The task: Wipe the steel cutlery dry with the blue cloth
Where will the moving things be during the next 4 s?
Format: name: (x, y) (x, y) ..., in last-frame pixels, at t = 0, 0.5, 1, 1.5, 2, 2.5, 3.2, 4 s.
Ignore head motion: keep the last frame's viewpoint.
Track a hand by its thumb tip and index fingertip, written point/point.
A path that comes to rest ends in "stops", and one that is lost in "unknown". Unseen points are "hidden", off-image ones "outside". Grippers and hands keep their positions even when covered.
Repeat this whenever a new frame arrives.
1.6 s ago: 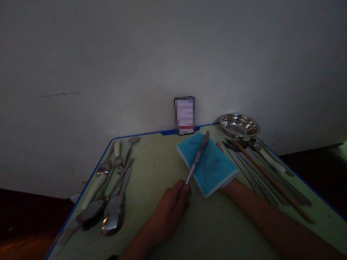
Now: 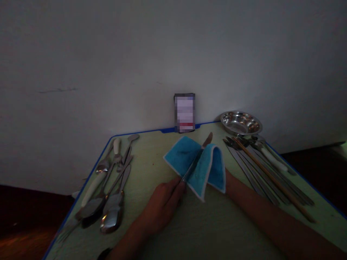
steel table knife: (192, 166) (180, 162) (173, 162) (175, 161) (177, 159) (177, 160) (177, 161) (180, 161)
left hand: (185, 184)/(186, 197) (178, 175)/(179, 188) (172, 171)/(174, 183) (175, 172)/(176, 184) (177, 172)/(176, 185) stops

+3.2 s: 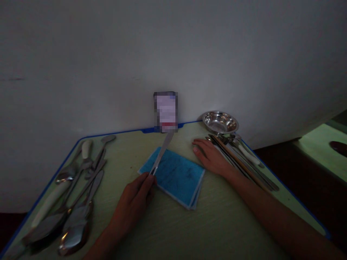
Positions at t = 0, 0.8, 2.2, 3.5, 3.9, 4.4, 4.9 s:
steel table knife: (156, 163) (159, 163) (144, 160) (138, 156) (140, 158) (144, 156) (137, 153)
blue cloth: (176, 176) (176, 176) (174, 170) (178, 170) (178, 178) (176, 186) (173, 179)
left hand: (156, 177)/(156, 190) (156, 178)/(156, 191) (143, 170)/(154, 181) (139, 168)/(148, 172) (140, 168)/(149, 172) (140, 170)/(147, 175) (139, 167)/(145, 174)
right hand: (195, 150)/(191, 144) (191, 160)/(193, 156) (187, 198)/(185, 190) (199, 162)/(192, 157) (197, 161)/(192, 154) (195, 166)/(189, 164) (192, 170)/(188, 159)

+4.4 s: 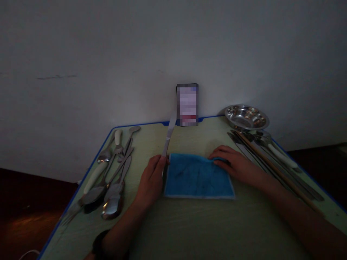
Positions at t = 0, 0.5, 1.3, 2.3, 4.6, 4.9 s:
steel table knife: (166, 146) (161, 142) (200, 157) (186, 166) (195, 164) (194, 161)
blue cloth: (198, 177) (195, 170) (206, 161) (190, 148) hidden (195, 143)
left hand: (164, 158)/(169, 164) (162, 155)/(167, 163) (189, 178)/(190, 191) (191, 186)/(189, 179) (192, 199)/(196, 171) (191, 187)/(195, 178)
right hand: (216, 160)/(209, 158) (213, 164)/(208, 153) (224, 152)/(215, 153) (192, 137)/(192, 145) unknown

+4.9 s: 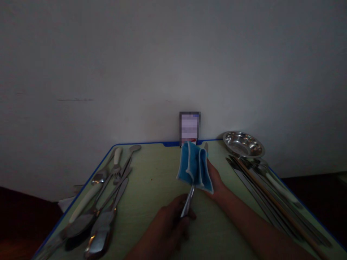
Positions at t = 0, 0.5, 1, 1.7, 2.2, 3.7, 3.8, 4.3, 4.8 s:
steel table knife: (193, 188) (187, 188) (184, 184) (182, 184) (182, 184) (192, 182) (191, 182) (195, 184) (194, 184)
blue cloth: (195, 167) (187, 168) (194, 161) (184, 165) (185, 166) hidden (197, 163) (203, 161) (206, 160)
left hand: (190, 220)/(194, 209) (184, 204)/(185, 215) (173, 191)/(180, 202) (172, 189)/(181, 202) (175, 189)/(179, 206) (184, 209)/(191, 191) (184, 206)/(189, 194) (186, 209)/(192, 205) (184, 206)/(183, 221)

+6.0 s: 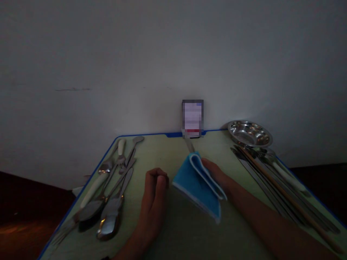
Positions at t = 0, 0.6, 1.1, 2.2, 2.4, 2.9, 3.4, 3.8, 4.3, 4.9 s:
steel table knife: (193, 155) (176, 184) (172, 172) (195, 166) (199, 165) (192, 180) (189, 177) (186, 179) (191, 178) (187, 178)
blue cloth: (199, 185) (205, 211) (236, 195) (196, 163) (191, 159) (192, 160) (193, 156) (188, 160) (199, 153) (191, 160)
left hand: (162, 176)/(166, 178) (154, 169)/(162, 183) (149, 167)/(155, 185) (184, 191)/(184, 215) (198, 205)/(195, 219) (192, 200)/(185, 221) (184, 191)/(182, 189) (182, 189)/(180, 193) (185, 191)/(182, 197) (183, 189)/(182, 200)
right hand: (196, 156)/(193, 168) (185, 190)/(193, 201) (212, 175)/(217, 184) unknown

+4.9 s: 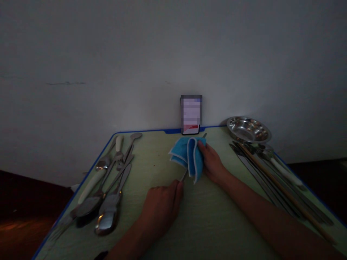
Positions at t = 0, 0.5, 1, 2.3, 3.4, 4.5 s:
steel table knife: (185, 174) (190, 176) (188, 176) (190, 173) (193, 168) (193, 177)
blue cloth: (189, 156) (198, 148) (191, 156) (198, 147) (202, 147) (191, 152)
left hand: (182, 185)/(180, 196) (185, 190)/(181, 199) (185, 191)/(182, 199) (185, 187)/(183, 194) (181, 194)/(192, 173) (189, 194)/(184, 209)
right hand: (200, 142)/(195, 144) (208, 139)/(200, 139) (197, 143)/(192, 144) (208, 137)/(196, 138) (212, 135)/(200, 139) (203, 137)/(193, 140)

